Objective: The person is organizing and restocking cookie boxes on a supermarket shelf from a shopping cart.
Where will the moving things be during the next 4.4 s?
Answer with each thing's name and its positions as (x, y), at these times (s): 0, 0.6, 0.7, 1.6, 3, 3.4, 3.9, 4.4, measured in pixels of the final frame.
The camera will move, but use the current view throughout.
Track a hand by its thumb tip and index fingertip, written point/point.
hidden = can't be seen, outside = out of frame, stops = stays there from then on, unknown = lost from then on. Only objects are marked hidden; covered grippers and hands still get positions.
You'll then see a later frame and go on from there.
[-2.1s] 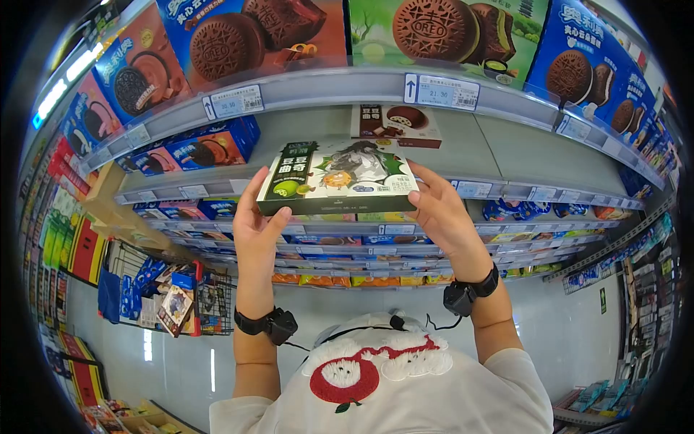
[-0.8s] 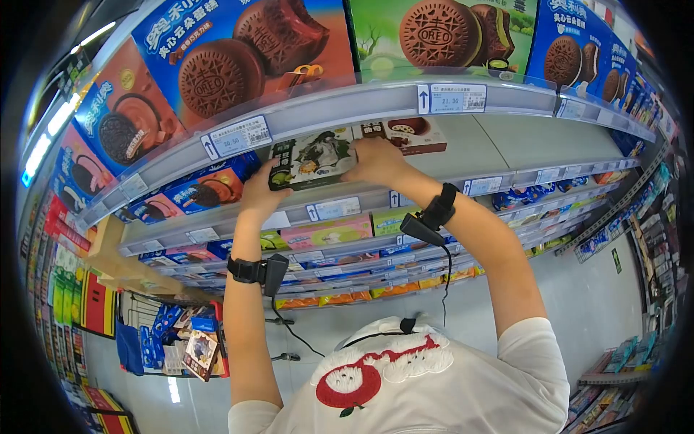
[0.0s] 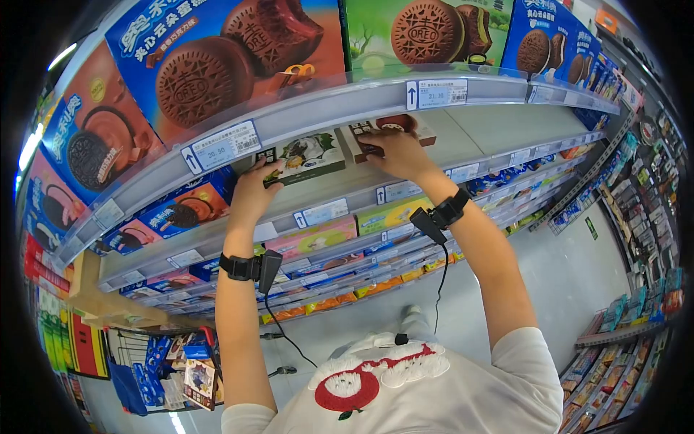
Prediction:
green and white cookie box: (300, 157) (298, 155) (303, 155) (284, 169) stops
blue original Oreo box: hidden hidden hidden (144, 385) (144, 385) (144, 385) (148, 385) (121, 389)
left hand: (279, 186)/(280, 161) (278, 183)/(277, 156) (276, 180)/(270, 150) outside (152, 413)/(153, 413) (138, 399)/(142, 398) (141, 399)/(146, 396) (119, 403)/(118, 392)
right hand: (371, 156)/(363, 137) (376, 147)/(369, 133) (383, 146)/(379, 136) (333, 394)/(330, 391) (155, 380)/(159, 377) (134, 371)/(132, 364) (132, 372)/(135, 365) (109, 403)/(101, 391)

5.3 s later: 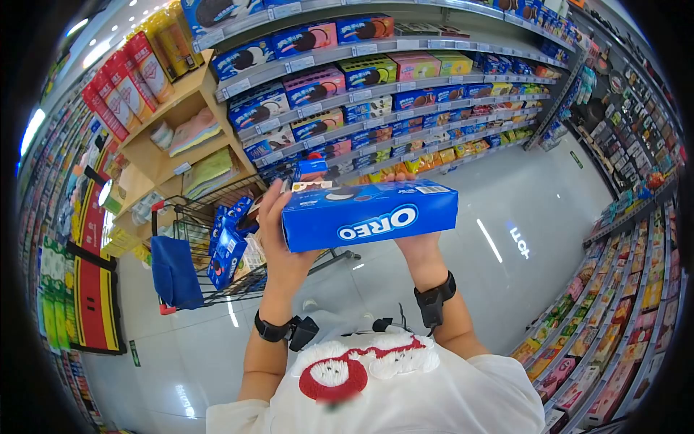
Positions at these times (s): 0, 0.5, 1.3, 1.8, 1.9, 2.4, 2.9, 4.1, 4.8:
blue original Oreo box: (370, 215) (397, 222) (380, 213) (345, 152) (336, 140) (270, 114) (258, 91) (243, 64) (245, 71)
left hand: (332, 235)/(286, 192) (299, 263)/(319, 222) (326, 223)/(344, 221) (303, 164)/(336, 167) (297, 146)/(330, 153) (246, 110)/(231, 86) (225, 103)/(212, 86) (218, 75)/(199, 63) (236, 72)/(216, 60)
right hand: (436, 187)/(414, 174) (474, 180)/(461, 178) (434, 156)/(403, 160) (334, 163)/(325, 129) (321, 147)/(314, 118) (286, 98)/(277, 77) (269, 74)/(261, 48) (260, 55)/(274, 40) (267, 60)/(278, 46)

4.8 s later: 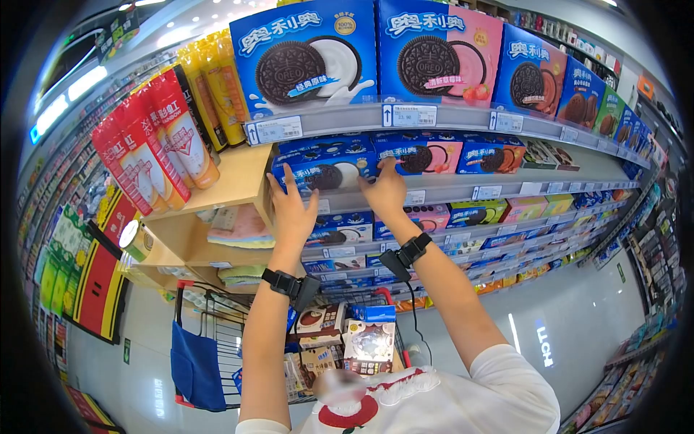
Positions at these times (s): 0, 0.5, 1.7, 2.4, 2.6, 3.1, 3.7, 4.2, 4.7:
left hand: (314, 193)/(284, 165) (327, 207)/(307, 185) (334, 206)/(320, 181) (327, 209)/(317, 179) (313, 230)/(306, 201) (336, 386)/(331, 379) (301, 414)/(294, 405) (244, 385)/(234, 378) (240, 374)/(231, 374)
right hand: (361, 181)/(382, 164) (363, 178)/(372, 183) (366, 177)/(372, 182) (365, 186)/(368, 177) (385, 210)/(385, 197) (360, 381)/(355, 373) (336, 406)/(334, 398) (263, 361)/(275, 356) (263, 364)/(273, 358)

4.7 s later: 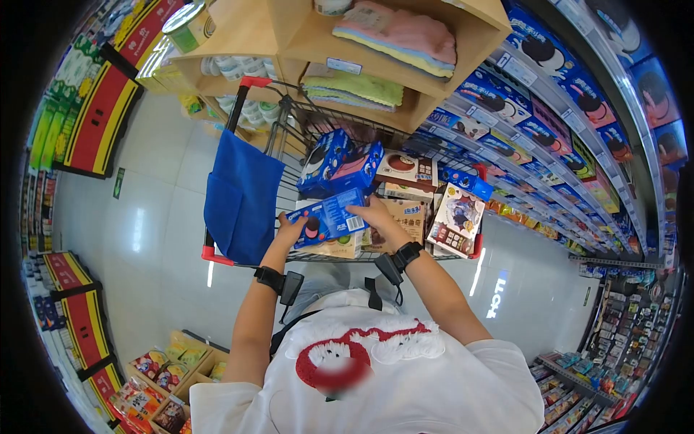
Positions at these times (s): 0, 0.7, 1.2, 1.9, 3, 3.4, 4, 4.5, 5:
blue and pink Oreo box: (326, 218) (525, 294) (569, 332) (582, 285) (605, 237) (603, 242) (619, 260) (621, 257) (617, 266)
left hand: (307, 217)/(283, 213) (476, 277)/(475, 255) (570, 304)/(568, 298) (600, 274)/(595, 267) (598, 228)/(593, 215) (596, 232)/(595, 236) (604, 246)/(606, 258) (608, 269)/(606, 260) (608, 280)/(607, 263)
right hand: (348, 208)/(356, 201) (541, 317)/(568, 304) (562, 360)/(570, 362) (603, 282)/(593, 270) (618, 255)/(617, 247) (623, 270)/(638, 266) (627, 277)/(636, 258) (630, 262)/(629, 249) (630, 261)/(630, 246)

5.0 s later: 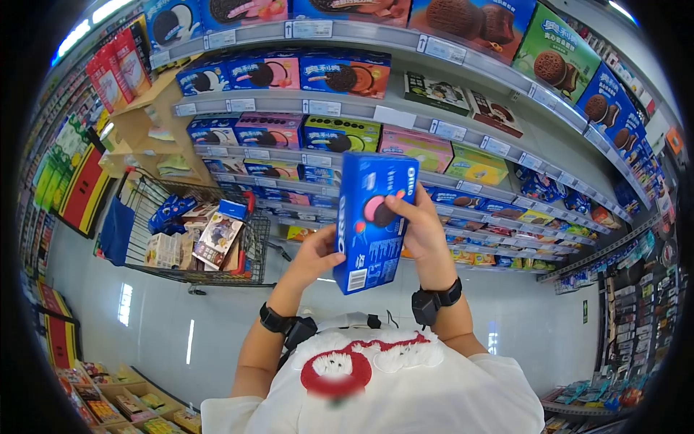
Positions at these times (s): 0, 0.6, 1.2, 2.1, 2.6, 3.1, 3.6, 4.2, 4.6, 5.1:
blue and pink Oreo box: (375, 222) (312, 161) (254, 159) (253, 186) (250, 133) (245, 82) (250, 79) (256, 77) stops
left hand: (344, 254)/(347, 228) (294, 170)/(304, 154) (233, 171)/(246, 160) (216, 189)/(237, 218) (207, 146)/(209, 135) (226, 96)/(219, 83) (231, 97)/(224, 88) (238, 87)/(222, 80) (238, 83)/(224, 74) (241, 80)/(223, 72)
right hand: (390, 195)/(390, 172) (364, 170)/(367, 149) (290, 147)/(291, 135) (291, 177)/(287, 164) (278, 120)/(287, 112) (275, 84)/(291, 55) (273, 84)/(290, 61) (275, 82)/(291, 56) (279, 84)/(297, 67) (284, 83)/(298, 71)

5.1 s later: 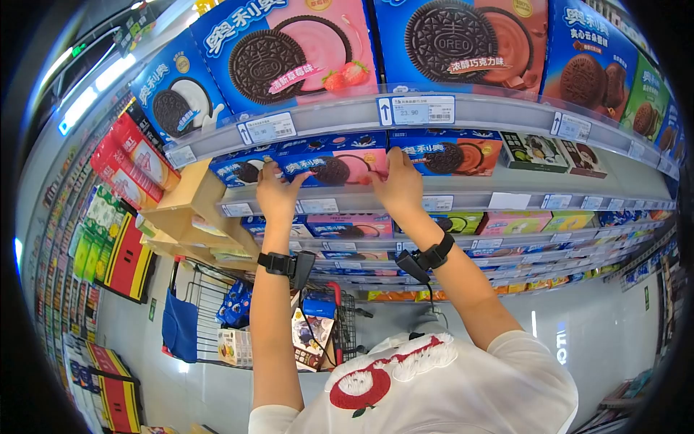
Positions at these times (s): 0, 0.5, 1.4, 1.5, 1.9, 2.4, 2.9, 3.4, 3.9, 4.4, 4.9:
blue and pink Oreo box: (244, 309) (244, 309) (244, 309) (244, 309) (244, 309) (244, 309) (244, 309) (244, 309) (244, 309) (259, 336) (262, 347)
shopping cart with blue seat flap: (252, 320) (252, 320) (252, 320) (252, 320) (253, 325) (264, 329) (285, 344) (287, 348) stops
left hand: (307, 173)/(277, 164) (304, 169)/(280, 167) (300, 296)/(295, 290) (304, 325)/(302, 321) (301, 371)/(298, 369) (322, 377)/(318, 377) (362, 402)/(354, 394) (376, 414)/(369, 399) (288, 368)/(288, 368) (259, 351)/(256, 347) (253, 347)/(247, 340)
right hand: (373, 175)/(389, 159) (376, 171)/(383, 162) (332, 281)/(326, 275) (329, 318)/(325, 313) (337, 363)/(334, 358) (353, 376)/(347, 365) (385, 395)/(379, 380) (400, 395)/(396, 384) (304, 372)/(313, 369) (263, 340)/(271, 347) (270, 351)/(276, 349)

